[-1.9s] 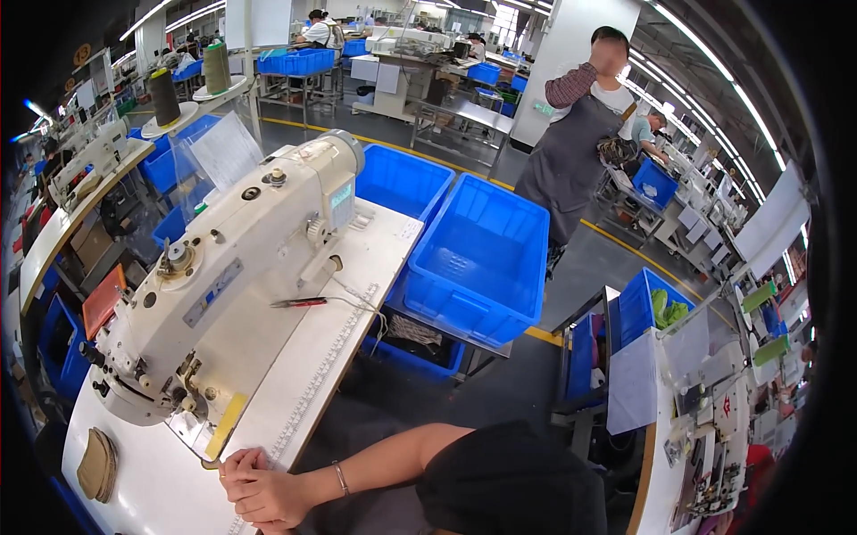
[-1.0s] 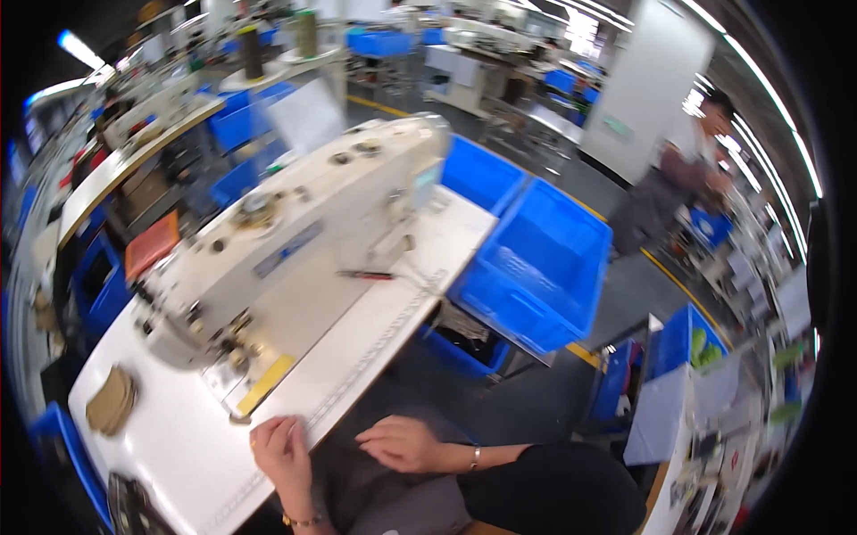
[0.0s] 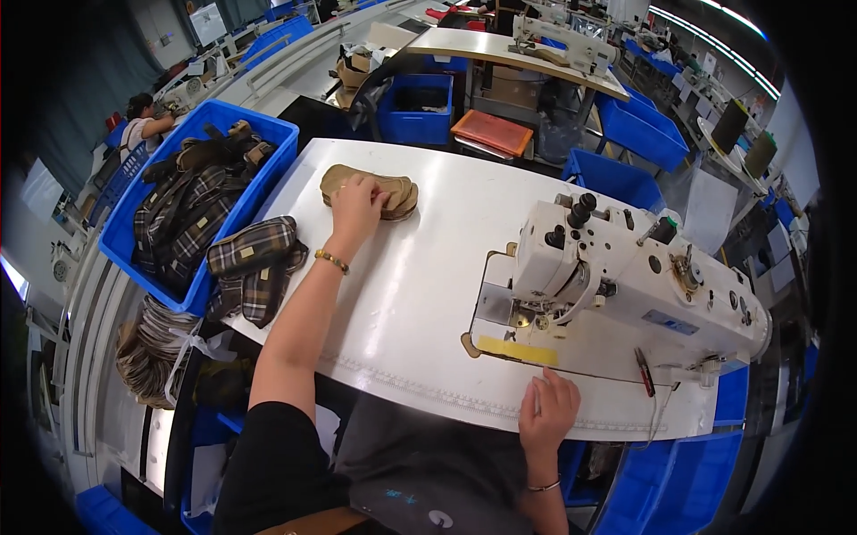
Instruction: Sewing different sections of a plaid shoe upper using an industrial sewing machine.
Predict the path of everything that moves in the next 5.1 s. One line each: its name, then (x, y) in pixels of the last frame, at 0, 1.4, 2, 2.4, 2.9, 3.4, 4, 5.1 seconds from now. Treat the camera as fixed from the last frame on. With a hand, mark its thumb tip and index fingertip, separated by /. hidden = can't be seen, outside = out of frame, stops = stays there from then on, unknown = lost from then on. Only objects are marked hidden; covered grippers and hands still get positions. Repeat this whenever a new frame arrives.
tan oval fabric panel: (374, 187) (446, 321) stops
plaid fabric upper: (252, 245) (254, 229) (455, 419) (421, 464) (435, 455) (429, 442) (424, 447) (425, 453)
left hand: (384, 199)/(376, 198) (260, 232)/(246, 231) (439, 405)/(429, 403) (411, 402)/(399, 425) (405, 399)/(411, 407) (428, 437)/(422, 428) (422, 448)/(435, 440) (421, 429)/(426, 432)
right hand: (530, 392)/(535, 383) (459, 383)/(475, 346) (461, 418)/(457, 398) (425, 481)/(422, 464) (430, 472)/(429, 441) (443, 447)/(447, 443) (452, 437)/(450, 448) (440, 442)/(439, 450)

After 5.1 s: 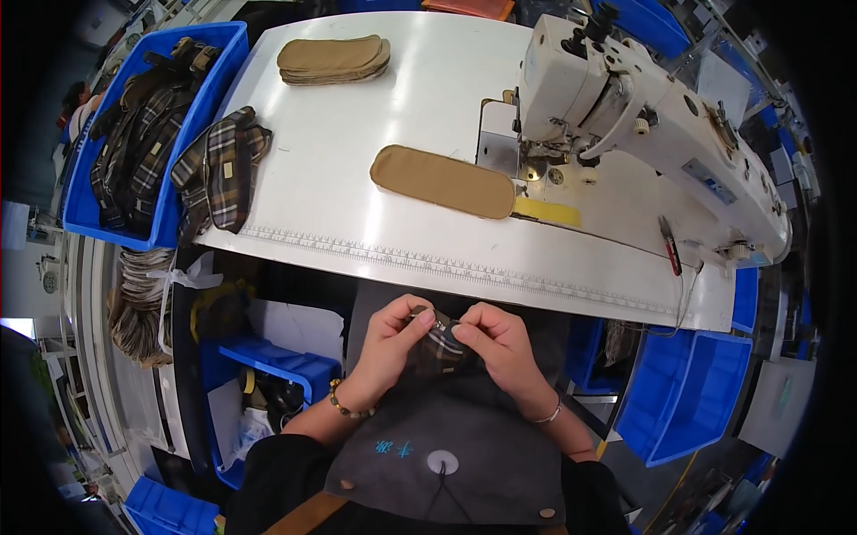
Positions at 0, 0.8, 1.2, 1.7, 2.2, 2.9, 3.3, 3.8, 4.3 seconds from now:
tan oval fabric panel: (442, 182) (405, 133) (405, 133) (402, 135) (403, 142) stops
plaid fabric upper: (441, 344) (442, 198) (452, 191) (454, 197) (464, 206) (462, 199) (464, 204) stops
left hand: (432, 315)/(439, 318) (497, 179)/(493, 174) (474, 175)/(473, 167) (493, 177)/(489, 172) (496, 182)/(498, 168) (500, 181)/(503, 162) stops
right hand: (456, 328)/(456, 338) (487, 237)/(490, 210) (492, 238)/(493, 199) (501, 238)/(490, 208) (514, 229)/(509, 214) (508, 214)/(508, 211) (509, 222)/(510, 216) (513, 236)/(506, 210) (512, 237)/(505, 209)

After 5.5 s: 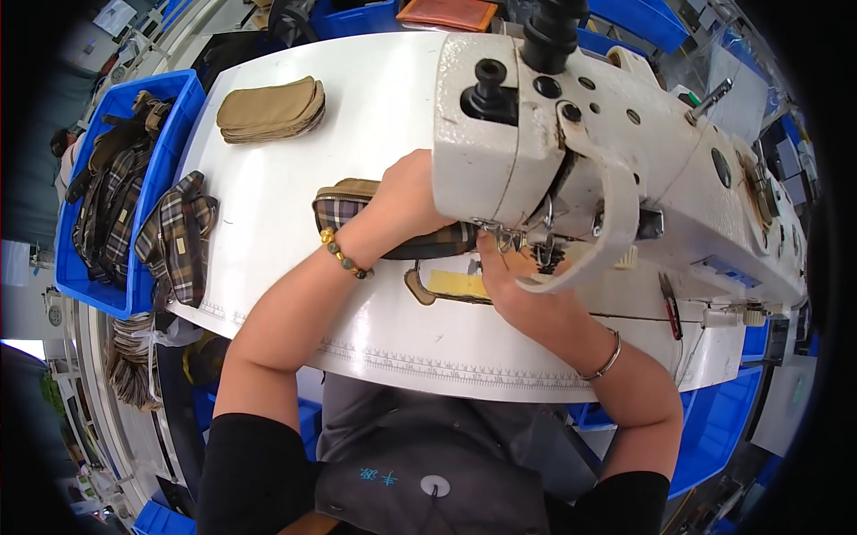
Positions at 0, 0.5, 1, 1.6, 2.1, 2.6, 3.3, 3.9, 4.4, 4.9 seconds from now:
tan oval fabric panel: (359, 186) (362, 191) (354, 190) (351, 189) (347, 190) (341, 199) hidden hidden hidden hidden
plaid fabric upper: (408, 243) (341, 227) (337, 220) (335, 220) (334, 223) (331, 228) (390, 290) (399, 296) (407, 301) (418, 304)
left hand: (471, 203)/(470, 179) (456, 257)/(473, 234) (458, 244)/(466, 227) (460, 244)/(465, 230) (458, 244)/(464, 226) (456, 236)/(461, 217) (451, 222)/(457, 202) (458, 230)/(467, 207) (457, 231)/(461, 216) (459, 226)/(460, 212)
right hand: (500, 258)/(482, 236) (489, 252)/(484, 246) (496, 258)/(489, 250) (502, 274)/(485, 256) (503, 272)/(483, 254) (495, 268)/(489, 263) (476, 270)/(467, 258) (487, 268)/(477, 256) (495, 275)/(483, 251) (468, 318)/(461, 296)

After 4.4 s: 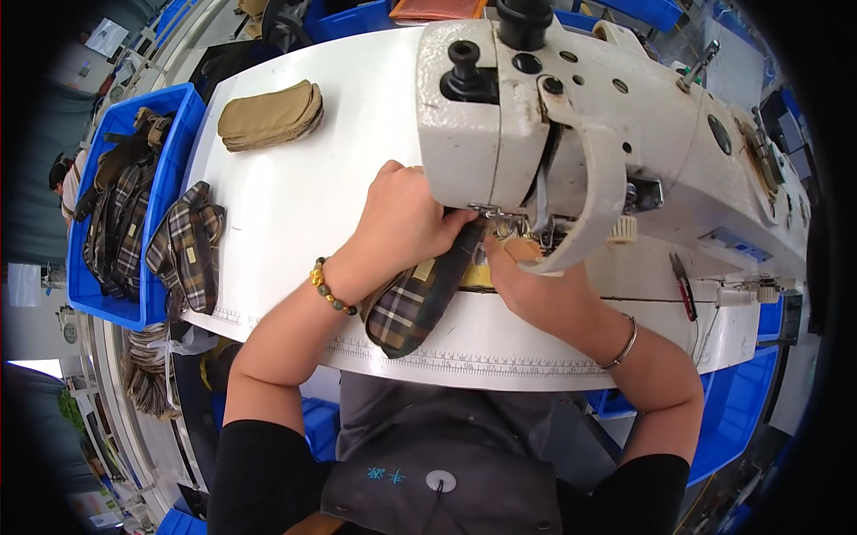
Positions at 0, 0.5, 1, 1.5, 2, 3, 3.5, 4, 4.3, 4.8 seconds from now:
plaid fabric upper: (418, 294) (428, 296) (436, 319) (448, 304) (448, 297) (456, 275) (456, 245) (453, 242) (467, 239) (473, 237)
left hand: (463, 222)/(466, 207) (465, 216)/(465, 202) (443, 266)/(467, 246) (441, 260)/(464, 231) (433, 297)/(468, 264) (440, 271)/(468, 245) (433, 300)/(462, 257) (438, 297)/(465, 272) (442, 278)/(468, 253) (449, 253)/(465, 231)
right hand: (505, 264)/(491, 240) (480, 309)/(472, 287) (487, 313)/(480, 294) (489, 300)/(485, 282) (480, 322)/(478, 303) (487, 297)/(474, 272) (483, 318)/(481, 299) (481, 322)/(482, 301) (490, 303)/(483, 279) (499, 269)/(492, 255)

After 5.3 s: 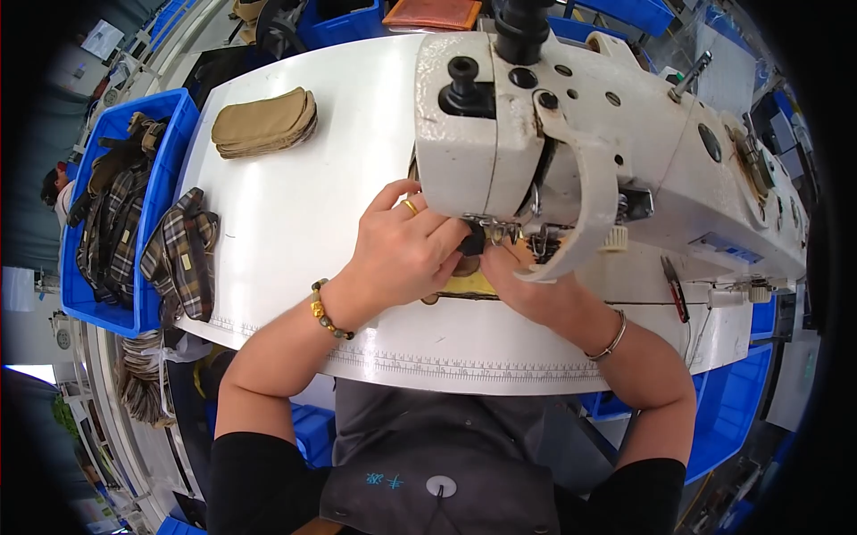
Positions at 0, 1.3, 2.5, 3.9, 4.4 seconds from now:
plaid fabric upper: (469, 239) (410, 174) (458, 253) (461, 237) (464, 237)
left hand: (450, 246)/(455, 234) (459, 249)/(462, 242) (450, 269)/(459, 253) (457, 238)/(459, 223) (447, 238)/(455, 237)
right hand: (499, 257)/(491, 255) (492, 258)/(498, 269) (488, 297)/(475, 275) (492, 286)/(476, 263) (499, 269)/(501, 277)

